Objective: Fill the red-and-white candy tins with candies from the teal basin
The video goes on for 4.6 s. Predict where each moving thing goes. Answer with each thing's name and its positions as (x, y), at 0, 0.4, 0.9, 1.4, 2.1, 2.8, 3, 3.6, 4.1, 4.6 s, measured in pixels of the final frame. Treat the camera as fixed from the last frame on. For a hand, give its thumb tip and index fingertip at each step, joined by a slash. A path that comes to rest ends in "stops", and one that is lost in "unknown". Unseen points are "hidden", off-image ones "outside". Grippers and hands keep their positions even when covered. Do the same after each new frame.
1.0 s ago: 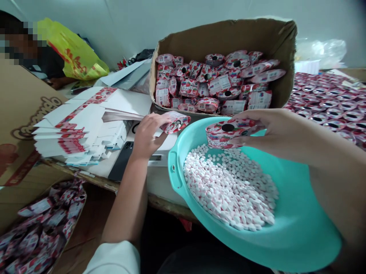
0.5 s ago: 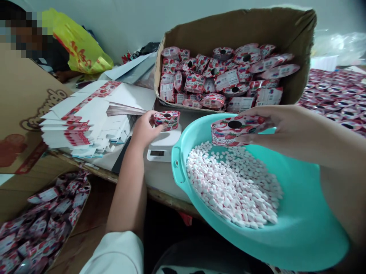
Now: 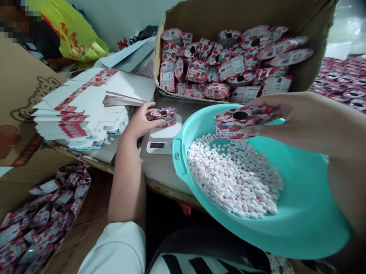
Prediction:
red-and-white candy tin: (162, 116) (163, 117) (164, 116) (243, 126) outside outside outside hidden hidden hidden
red-and-white candy tin: (241, 122) (241, 123) (242, 119) hidden hidden (230, 114) (197, 107) (162, 111) (165, 122) (166, 124)
handful of white candies: hidden hidden hidden hidden hidden hidden hidden hidden (217, 170) (219, 148)
left hand: (164, 123)/(156, 104) (165, 124)/(157, 106) (165, 122)/(163, 108) unknown

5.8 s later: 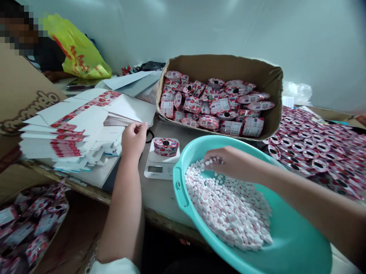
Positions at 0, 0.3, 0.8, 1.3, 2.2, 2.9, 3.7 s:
handful of white candies: (213, 161) (179, 133) (169, 136) (169, 137) (164, 138) (166, 139) hidden
left hand: (146, 123)/(145, 129) (148, 126)/(148, 131) (149, 128)/(150, 131) (148, 128)/(149, 131) (149, 129)/(151, 133) (150, 129)/(152, 133) (153, 130)/(153, 134)
right hand: (204, 165)/(206, 167) (175, 140)/(177, 140) (169, 141)/(169, 143) (170, 142)/(166, 140) (168, 143)/(159, 139) (169, 142)/(161, 142) (170, 142)/(168, 145)

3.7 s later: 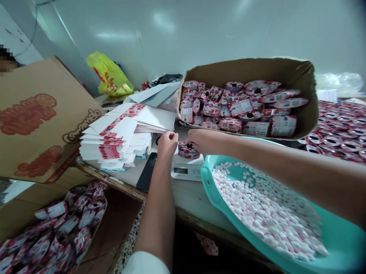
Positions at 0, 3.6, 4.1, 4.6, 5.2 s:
left hand: (177, 134)/(177, 138) (175, 131)/(176, 135) (174, 129)/(174, 133) (174, 129)/(174, 134) (196, 156)/(191, 146)

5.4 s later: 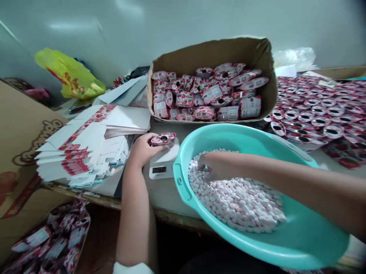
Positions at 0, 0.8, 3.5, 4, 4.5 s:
red-and-white candy tin: (162, 141) (184, 142) hidden outside outside
left hand: (166, 147)/(161, 139) (179, 147)/(185, 136) unknown
right hand: (208, 180)/(201, 173) (209, 183)/(205, 174) (218, 151)/(207, 115) outside (360, 155)/outside

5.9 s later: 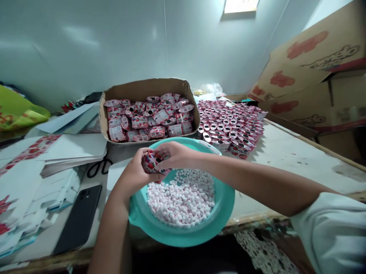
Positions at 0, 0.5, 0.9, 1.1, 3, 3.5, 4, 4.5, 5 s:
red-and-white candy tin: (154, 162) (156, 161) (154, 164) (153, 162) (153, 164) (152, 164) (152, 165) (155, 170) (155, 172)
left hand: (165, 175)/(153, 151) (159, 171)/(150, 148) (156, 170)/(154, 152) (155, 168)/(155, 155) (155, 170)/(156, 163) (156, 170)/(155, 163) (157, 171)/(156, 164) (162, 177)/(162, 163) (162, 177)/(162, 166)
right hand: (158, 168)/(152, 160) (153, 173)/(146, 158) (149, 172)/(154, 164) (147, 171)/(160, 167) (153, 168)/(143, 167) (153, 168)/(144, 168) (153, 168)/(143, 166) (151, 163)/(145, 166) (151, 165)/(147, 168)

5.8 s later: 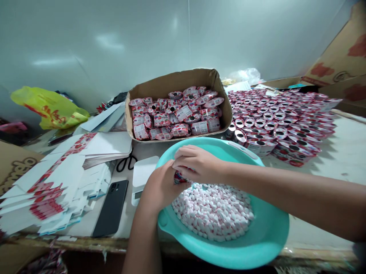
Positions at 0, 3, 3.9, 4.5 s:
red-and-white candy tin: (180, 176) (177, 166) (173, 159) (175, 161)
left hand: (187, 183)/(186, 169) (184, 174)/(173, 162) (178, 165)/(166, 159) (178, 167)/(170, 159)
right hand: (177, 166)/(175, 172) (195, 189)/(176, 176) unknown

